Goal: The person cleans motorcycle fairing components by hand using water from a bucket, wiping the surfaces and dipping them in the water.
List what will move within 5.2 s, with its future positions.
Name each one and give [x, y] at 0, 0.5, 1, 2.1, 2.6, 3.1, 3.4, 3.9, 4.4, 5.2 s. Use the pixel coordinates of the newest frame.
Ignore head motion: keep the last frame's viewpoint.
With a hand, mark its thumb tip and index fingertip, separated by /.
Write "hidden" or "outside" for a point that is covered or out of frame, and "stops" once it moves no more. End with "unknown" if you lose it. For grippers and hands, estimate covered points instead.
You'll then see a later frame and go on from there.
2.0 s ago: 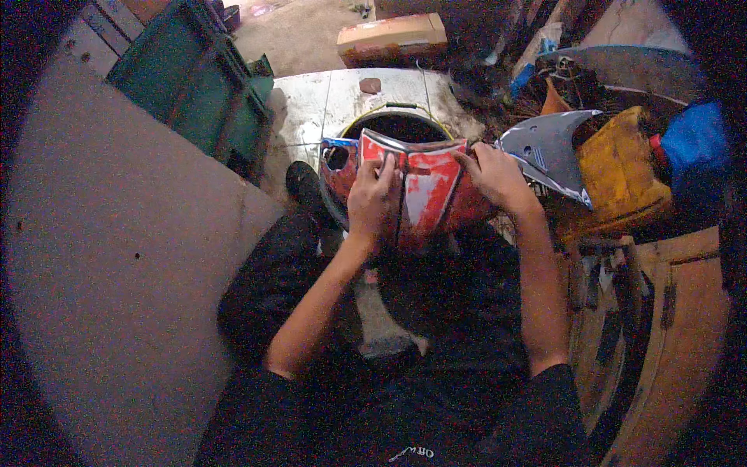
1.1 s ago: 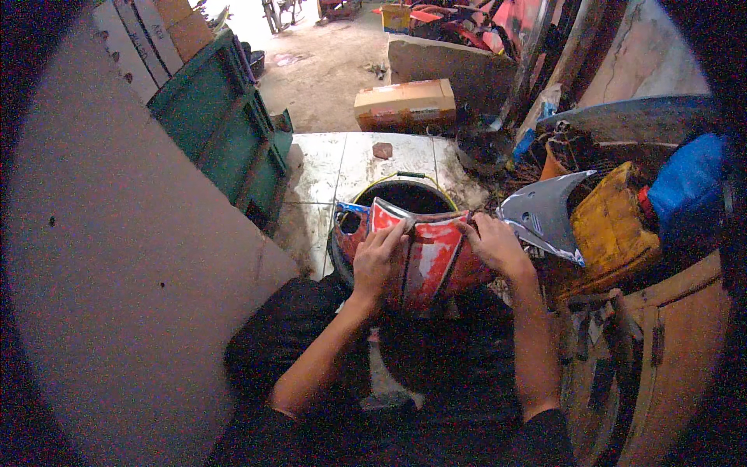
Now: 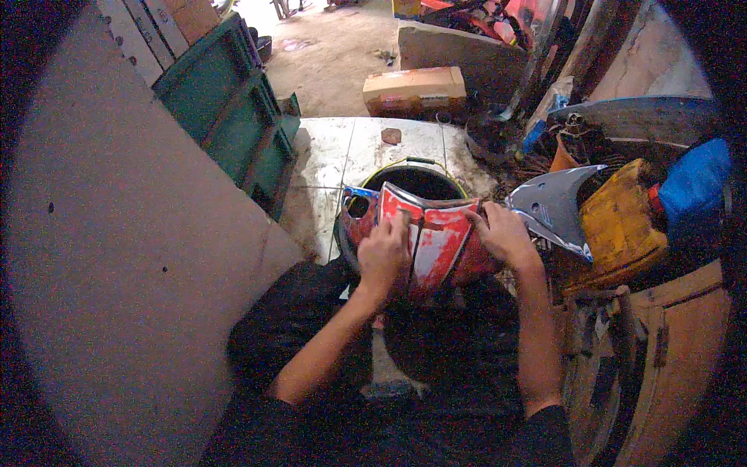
small dark piece of sandpaper: [404, 217] [430, 234] hidden [425, 224] [424, 228] [423, 232] hidden hidden hidden hidden
left hand: [400, 237]/[400, 214] [422, 256]/[419, 233] [393, 220]/[387, 207] [421, 245]/[419, 223] [391, 211]/[386, 198] [416, 252]/[419, 231] [409, 253]/[409, 230] [401, 227]/[398, 211] [416, 231]/[414, 209] [394, 221]/[395, 195]

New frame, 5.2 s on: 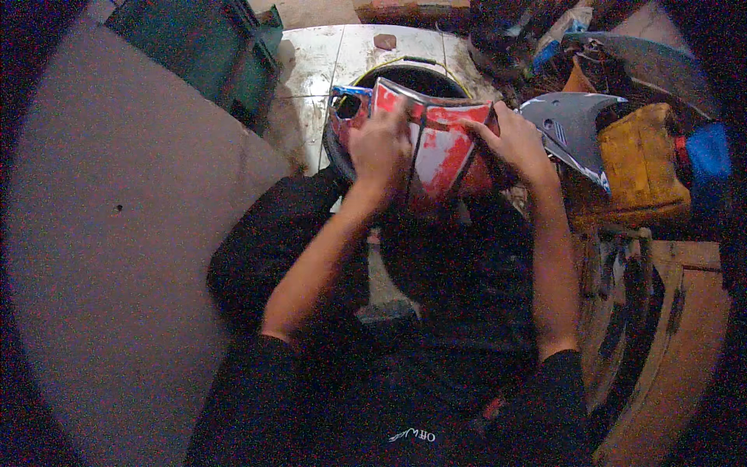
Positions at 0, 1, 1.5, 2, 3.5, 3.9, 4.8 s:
left hand: [400, 130]/[401, 101] [384, 107]/[385, 94] [400, 125]/[401, 110] [395, 126]/[394, 105] [384, 118]/[383, 109] [390, 128]/[386, 117] [427, 145]/[426, 124]

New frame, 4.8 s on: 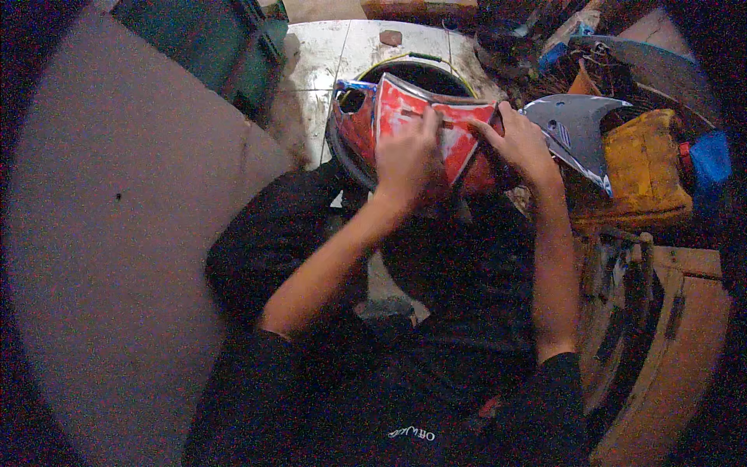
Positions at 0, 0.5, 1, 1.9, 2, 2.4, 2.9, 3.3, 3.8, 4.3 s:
small dark piece of sandpaper: hidden [406, 92] [408, 92] [411, 91] [433, 108] [431, 114] [428, 120] [427, 119] [426, 118] hidden
left hand: [425, 141]/[424, 120] [408, 119]/[407, 99] [428, 130]/[427, 106] [407, 116]/[413, 93] [420, 123]/[427, 101] [400, 117]/[401, 102] [411, 137]/[423, 115] [395, 121]/[402, 94] [407, 137]/[419, 109] [376, 108]/[378, 85]

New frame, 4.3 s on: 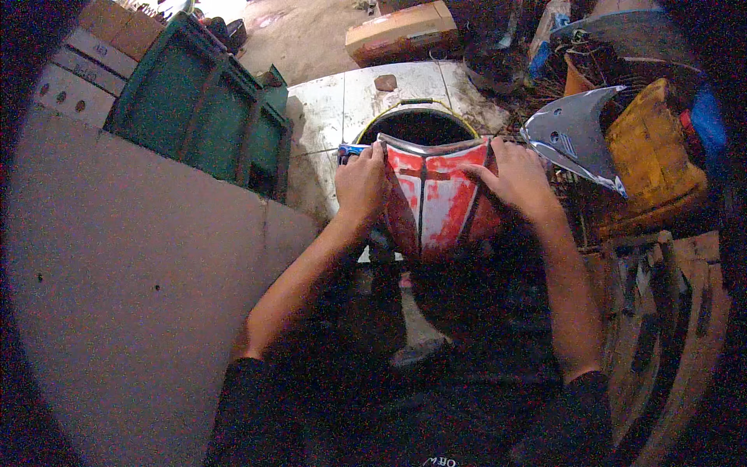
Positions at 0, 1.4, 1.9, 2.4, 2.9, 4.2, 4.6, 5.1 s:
left hand: [378, 169]/[376, 146] [390, 184]/[387, 165] [383, 175]/[380, 152] [384, 181]/[380, 169] [401, 186]/[398, 163] [403, 185]/[409, 164] [403, 181]/[402, 162] [412, 183]/[412, 172]

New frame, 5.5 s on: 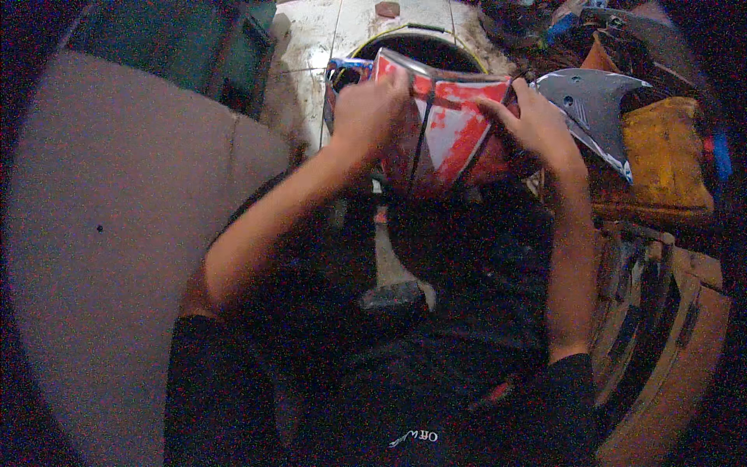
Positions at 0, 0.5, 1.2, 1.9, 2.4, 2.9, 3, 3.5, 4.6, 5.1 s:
small dark piece of sandpaper: hidden hidden hidden [438, 90] [441, 93] [443, 96] [444, 96] hidden hidden [383, 49]
left hand: [393, 93]/[392, 77] [398, 101]/[392, 96] [425, 93]/[419, 85] [423, 102]/[420, 89] [417, 112]/[420, 91] [421, 108]/[422, 91] [420, 110]/[421, 95] [390, 98]/[389, 84] [385, 73]/[384, 57] [377, 58]/[376, 49]
right hand: [483, 102]/[514, 93] [488, 101]/[513, 89] [499, 99]/[522, 90] [489, 93]/[519, 86] [484, 97]/[515, 90] [489, 101]/[518, 92] [489, 100]/[518, 92] [487, 103]/[514, 91] [495, 91]/[523, 81] [487, 94]/[517, 83]

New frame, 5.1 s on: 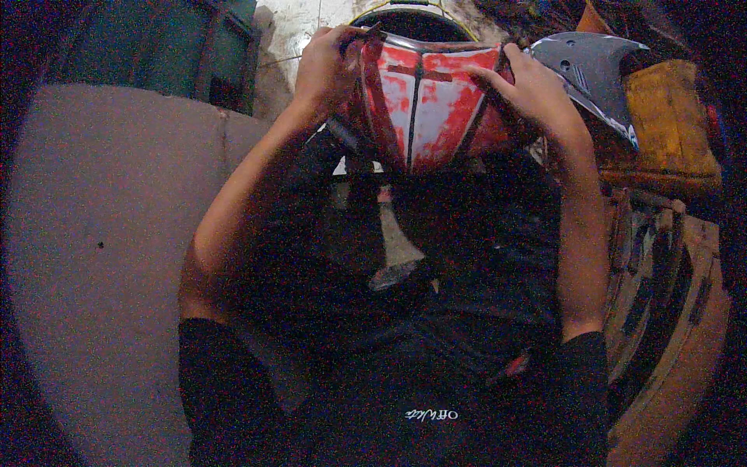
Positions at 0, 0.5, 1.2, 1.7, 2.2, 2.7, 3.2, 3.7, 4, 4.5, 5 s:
red and white motorcycle fairing: [421, 99] [421, 99] [418, 100] [419, 107] [415, 106] [419, 105] [428, 106] [435, 107] [434, 110] [431, 107] [425, 106]
small dark piece of sandpaper: [365, 35] [367, 39] [369, 48] [377, 56] [359, 51] [364, 51] [399, 65] [430, 72] [419, 71] [438, 100] [433, 113]
left hand: [359, 45]/[358, 36] [362, 45]/[359, 38] [359, 48]/[359, 40] [375, 58]/[377, 48] [369, 56]/[369, 51] [372, 64]/[373, 52] [396, 65]/[394, 56] [415, 70]/[416, 63] [409, 68]/[409, 60] [423, 90]/[422, 81] [426, 124]/[431, 109]

